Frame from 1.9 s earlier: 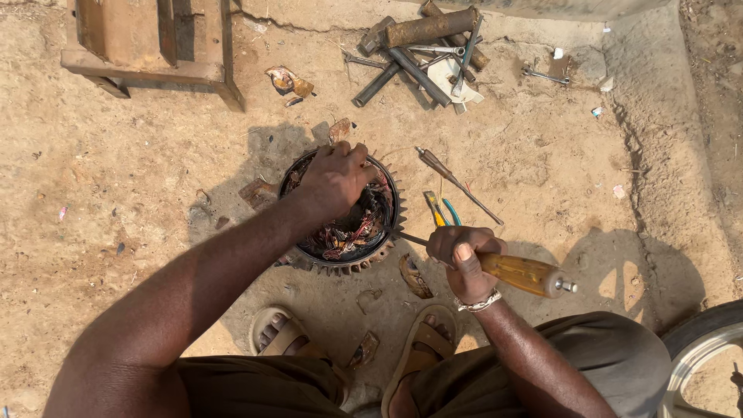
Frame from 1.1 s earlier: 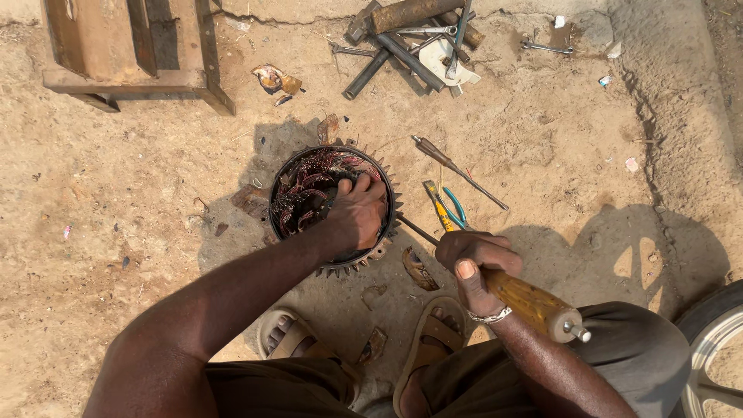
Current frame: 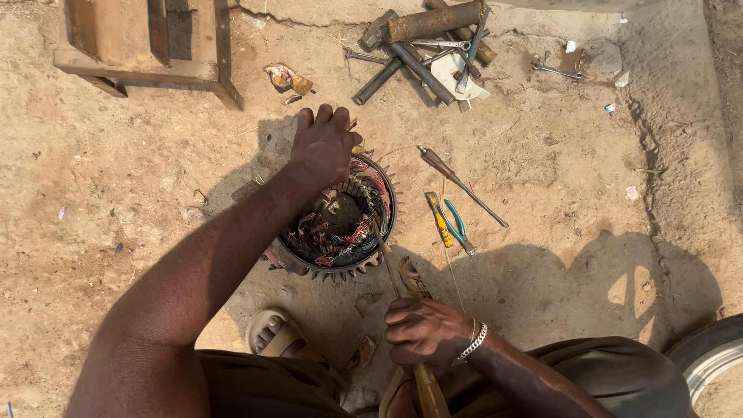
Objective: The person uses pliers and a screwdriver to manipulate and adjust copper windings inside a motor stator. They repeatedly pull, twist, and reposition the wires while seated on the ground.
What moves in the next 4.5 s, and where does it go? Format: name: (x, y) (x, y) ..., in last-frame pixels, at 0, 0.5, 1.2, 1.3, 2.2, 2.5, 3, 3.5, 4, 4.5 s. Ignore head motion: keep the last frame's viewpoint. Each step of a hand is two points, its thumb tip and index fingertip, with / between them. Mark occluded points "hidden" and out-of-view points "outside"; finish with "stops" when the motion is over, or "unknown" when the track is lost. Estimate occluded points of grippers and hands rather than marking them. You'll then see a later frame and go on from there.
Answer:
long screwdriver with amber handle: (409, 331) (390, 326) (409, 310) (413, 308) (398, 156) (354, 311) (533, 245) (448, 249) (387, 184) (394, 172)
orange-brown insulation scrap: (355, 142) (334, 140) stops
left hand: (339, 158)/(346, 147) (297, 156)/(287, 159) (285, 165)/(279, 198) (288, 166)/(280, 194) (285, 161)/(275, 178) (291, 168)/(278, 184) (294, 171)/(278, 187) (293, 169)/(279, 185) (288, 171)/(281, 186) (205, 165)/(231, 171)
right hand: (401, 355)/(396, 345) (377, 339)/(370, 334) (389, 339)/(400, 326) (405, 341)/(406, 328) (373, 143)/(388, 163) (332, 314)/(347, 311) (522, 230)/(515, 250) (437, 237)/(443, 240) (338, 98)/(349, 125) (369, 103)/(377, 118)

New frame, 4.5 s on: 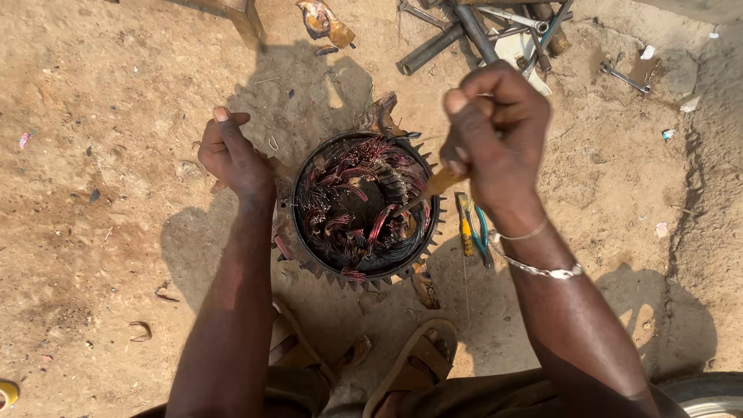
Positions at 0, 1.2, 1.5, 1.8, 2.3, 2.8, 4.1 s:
long screwdriver with amber handle: (450, 174) (474, 251) stops
teal-handled cutting pliers: (483, 236) (485, 214) (513, 190) (565, 206) (481, 216) (427, 206) (429, 188)
left hand: (223, 118)/(252, 128) (245, 85)/(250, 102) (341, 59)/(343, 47) (490, 141)/(440, 100) (488, 173)/(484, 163) (444, 158)/(440, 146) (453, 226)/(444, 144)
right hand: (466, 100)/(469, 120) (469, 213)/(483, 198) (499, 179)/(505, 179) (547, 179)/(554, 171) (477, 209)/(477, 198) (430, 228)/(432, 227) (407, 194)/(442, 157)

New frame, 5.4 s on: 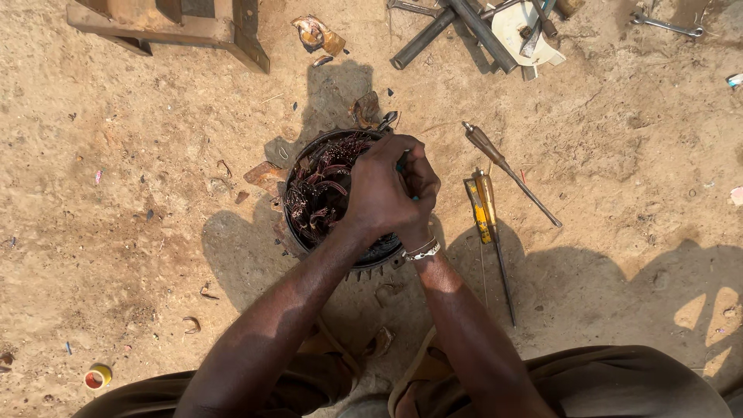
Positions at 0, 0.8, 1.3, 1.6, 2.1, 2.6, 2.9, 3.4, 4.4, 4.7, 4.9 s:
teal-handled cutting pliers: (401, 180) (404, 196) (391, 177) (446, 182) (479, 177) (445, 173) (429, 181) (425, 184) (505, 183) (480, 183) (459, 195)
left hand: (428, 192)/(419, 149) (431, 244)/(410, 125) (433, 191)/(400, 155) (412, 187)/(409, 162) (385, 205)/(390, 183) (374, 242)/(382, 206) (384, 238)/(388, 187) (385, 236)/(388, 178) (374, 232)/(382, 206) (376, 263)/(385, 246) (359, 273)/(354, 260)
right hand: (391, 171)/(393, 163) (392, 165)/(396, 168) (385, 156)/(388, 172) (493, 128)/(468, 138) (480, 141)/(491, 157) (447, 172)/(452, 125) (426, 191)/(429, 134) (425, 197)/(414, 145) (540, 135)/(518, 156) (466, 182)/(477, 182) (458, 200)/(465, 176)

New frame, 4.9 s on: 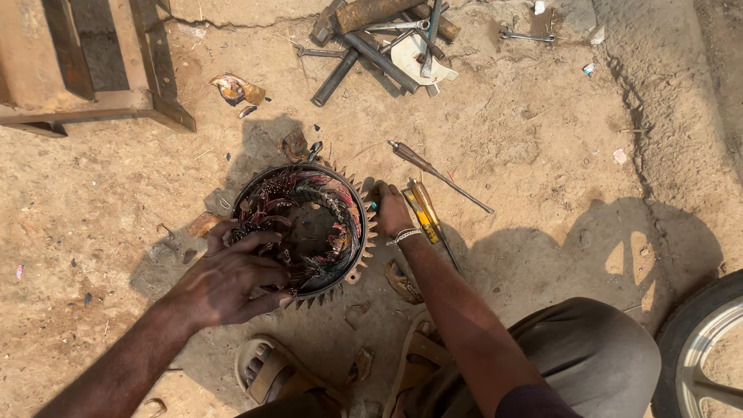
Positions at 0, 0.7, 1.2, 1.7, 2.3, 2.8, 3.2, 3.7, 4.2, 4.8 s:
long screwdriver with amber handle: (437, 225) (473, 156) (452, 251) (377, 197) (411, 178) (411, 139) (384, 137) (295, 135) (434, 184) (227, 154)
teal-handled cutting pliers: (374, 206) (375, 226) stops
left hand: (288, 300)/(283, 290) (279, 250)/(287, 234) (316, 252)/(323, 247) (318, 264)/(331, 246) (322, 262)/(332, 246) (323, 261)/(334, 243) (322, 256)/(327, 243) (311, 256)/(340, 238) (316, 256)/(326, 234) (306, 253)/(310, 242)
right hand: (375, 210)/(375, 188) (481, 99)/(493, 110) (576, 190)/(527, 212) (437, 74)/(452, 80) (500, 67)/(503, 63) (478, 21)/(473, 48) (433, 34)/(427, 36) (255, 22)/(270, 23) (511, 99)/(492, 118) (146, 106)/(164, 95)

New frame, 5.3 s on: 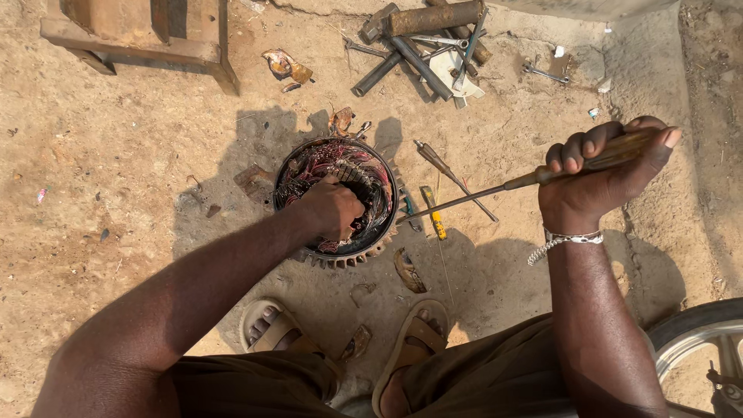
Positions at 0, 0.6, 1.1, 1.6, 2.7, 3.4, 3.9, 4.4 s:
long screwdriver with amber handle: (536, 176) (500, 221) (475, 265) (410, 318) (401, 143) (493, 200) (502, 222) (475, 234)
left hand: (345, 235)/(347, 220) (342, 235)/(346, 221) (342, 234)/(337, 220) (346, 233)/(359, 210) (266, 158)/(268, 178) (262, 177)/(243, 165) (246, 185)/(243, 167) (264, 177)/(248, 173)
right hand: (664, 136)/(616, 131) (611, 209)/(570, 209) (538, 296)/(522, 283) (441, 399)/(427, 388) (387, 102)/(399, 121) (569, 176)/(551, 187) (565, 212)/(554, 218) (520, 237)/(512, 241)

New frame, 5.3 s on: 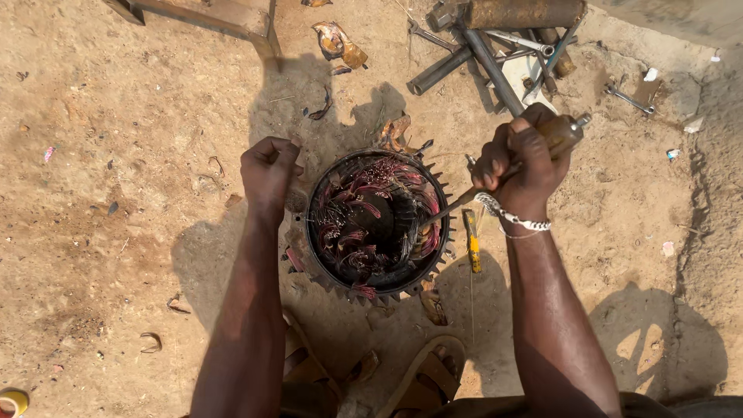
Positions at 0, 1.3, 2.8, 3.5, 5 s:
long screwdriver with amber handle: (493, 180) (371, 107) (486, 243) stops
teal-handled cutting pliers: hidden hidden (506, 203) (439, 193) (421, 195)
left hand: (300, 142)/(300, 146) (288, 128)/(285, 131) (489, 156)/(481, 121) (436, 119)/(442, 106) (419, 138)/(427, 123)
right hand: (511, 113)/(512, 129) (344, 39)/(358, 48) (515, 194)/(503, 193) (466, 227)/(470, 217) (449, 220)/(450, 217)

